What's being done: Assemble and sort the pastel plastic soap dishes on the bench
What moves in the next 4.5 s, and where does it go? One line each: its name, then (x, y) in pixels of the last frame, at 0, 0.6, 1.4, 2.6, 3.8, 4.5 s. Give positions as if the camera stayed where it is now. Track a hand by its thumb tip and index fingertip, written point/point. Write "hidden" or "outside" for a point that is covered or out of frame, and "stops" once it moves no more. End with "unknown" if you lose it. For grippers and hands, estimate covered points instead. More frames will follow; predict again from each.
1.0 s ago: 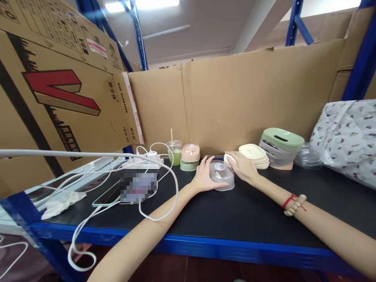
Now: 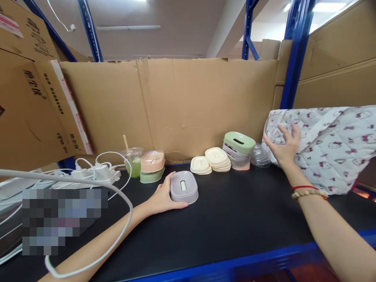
clear plastic lid: (275, 132) (260, 148) stops
lavender soap dish shell: (184, 186) (184, 186) (186, 183) (181, 172) (233, 131) (236, 138)
cream soap dish tray: (183, 186) (184, 185) (182, 195) (188, 196) (190, 187) (187, 183)
left hand: (186, 203)/(175, 173) (187, 204)/(177, 172) (192, 201)/(177, 168) (193, 204)/(189, 178) (192, 206)/(187, 181) (188, 192)/(185, 180)
right hand: (262, 138)/(271, 126) (255, 146)/(256, 138) (182, 190)/(178, 181) (183, 197)/(183, 192) (232, 137)/(230, 136) (216, 155)/(215, 147)

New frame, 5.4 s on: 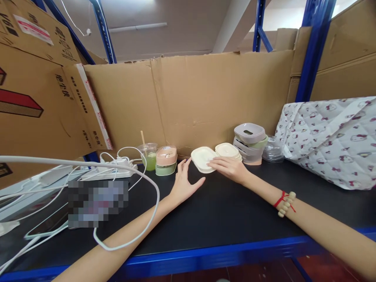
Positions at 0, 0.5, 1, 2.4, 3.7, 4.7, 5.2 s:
cream soap dish tray: (205, 159) (225, 151) (220, 153) (227, 150) stops
clear plastic lid: (166, 152) (166, 152) (167, 153) (199, 175) (201, 172) (198, 163) (286, 126)
pink soap dish shell: (166, 157) (166, 157) (169, 157) (202, 181) (202, 178) (207, 180) (211, 180)
left hand: (202, 178)/(192, 158) (194, 179)/(194, 170) (170, 167)/(168, 152) (209, 193)/(207, 177) (198, 185)/(192, 162) (199, 187)/(195, 165) (201, 187)/(203, 174)
right hand: (216, 166)/(207, 166) (226, 158)/(223, 155) (223, 161)/(221, 151) (217, 165)/(210, 165) (207, 185)/(202, 171) (210, 178)/(204, 167) (275, 130)/(288, 124)

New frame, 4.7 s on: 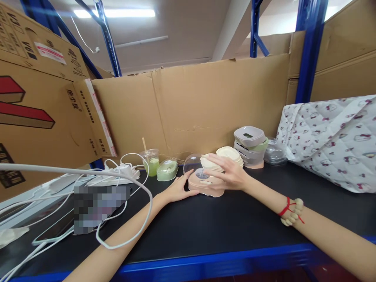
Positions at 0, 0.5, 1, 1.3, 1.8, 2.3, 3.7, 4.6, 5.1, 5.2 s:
clear plastic lid: (197, 168) (285, 129) (274, 144) (273, 145) (273, 144) (272, 145) (272, 145) (276, 165) (282, 187) (282, 187)
pink soap dish shell: (207, 185) (211, 185) (217, 189) (217, 188) (215, 188) (207, 185) (225, 141) (251, 133) stops
left hand: (199, 192)/(195, 170) (200, 192)/(203, 178) (206, 195)/(202, 184) (205, 196)/(204, 184) (204, 199)/(202, 185) (203, 198)/(196, 184) (204, 197)/(201, 178) (201, 196)/(202, 185) stops
right hand: (209, 183)/(202, 171) (274, 132)/(287, 126) (270, 146)/(273, 141) (273, 146)/(274, 141) (274, 141)/(274, 138) (217, 185)/(212, 171) (225, 153)/(226, 146) unknown

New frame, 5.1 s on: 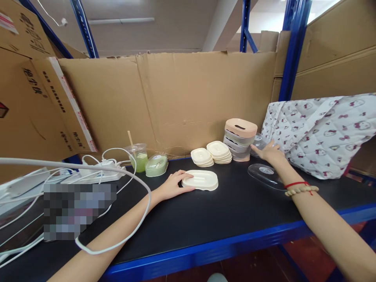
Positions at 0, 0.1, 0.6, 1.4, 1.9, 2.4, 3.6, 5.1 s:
cream soap dish tray: (200, 180) (200, 180) (199, 173) (210, 148) (215, 147) stops
clear plastic lid: (157, 163) (157, 163) (157, 163) (156, 162) (176, 167) (188, 178) hidden (260, 142)
green soap dish shell: (157, 167) (157, 167) (157, 167) (154, 167) (176, 171) (188, 186) (197, 180) (202, 179)
cream soap dish tray: hidden hidden hidden hidden hidden hidden (195, 180) (204, 179)
left hand: (193, 189)/(193, 179) (193, 189)/(193, 179) (192, 179)/(193, 176) (173, 170)/(167, 158) (181, 174)/(174, 161) (183, 178)/(182, 168) (195, 190)/(187, 163) (197, 197)/(190, 165)
right hand: (248, 144)/(269, 140) (251, 145)/(271, 139) (228, 141)/(227, 138) (216, 156)/(205, 161) (213, 163)/(211, 151) (197, 182)/(193, 162) unknown

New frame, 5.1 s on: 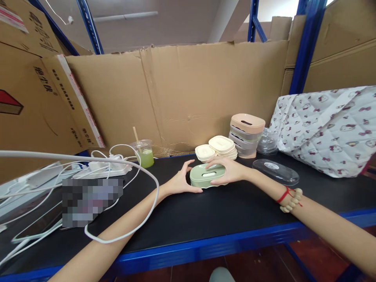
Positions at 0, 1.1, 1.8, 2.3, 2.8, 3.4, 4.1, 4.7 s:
lavender soap dish shell: (245, 133) (245, 133) (245, 133) (245, 133) (249, 131) (250, 133) (248, 122) (246, 125)
pink soap dish shell: (247, 123) (247, 123) (247, 123) (249, 118) (256, 116) (258, 119) (257, 117) (256, 116)
green soap dish shell: (207, 175) (246, 116) (245, 117) (240, 120) (243, 119) (243, 118) (247, 115) (250, 113)
left hand: (202, 192)/(195, 161) (200, 182)/(197, 178) (200, 184)/(197, 178) (254, 170)/(249, 155) (257, 143)/(236, 130) (251, 143)/(234, 127) (245, 145)/(236, 127) (247, 149)/(236, 131)
right hand: (210, 185)/(204, 171) (230, 130)/(230, 126) (233, 130)/(245, 119) (228, 122)/(238, 117) (232, 120)/(240, 116) (236, 128)/(242, 114) unknown

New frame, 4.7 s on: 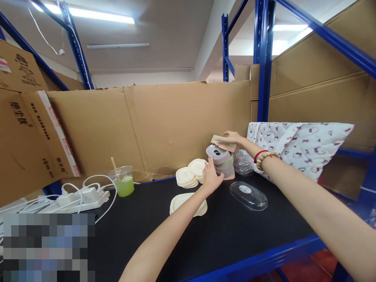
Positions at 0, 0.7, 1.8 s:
pink soap dish shell: (224, 146) (229, 149) (230, 152)
green soap dish shell: (223, 139) (224, 142) (227, 146)
left hand: (221, 175)/(212, 157) (219, 176)/(211, 158) (185, 221)/(183, 203)
right hand: (215, 142)/(222, 136) (219, 147)/(224, 142) (203, 226)/(193, 206)

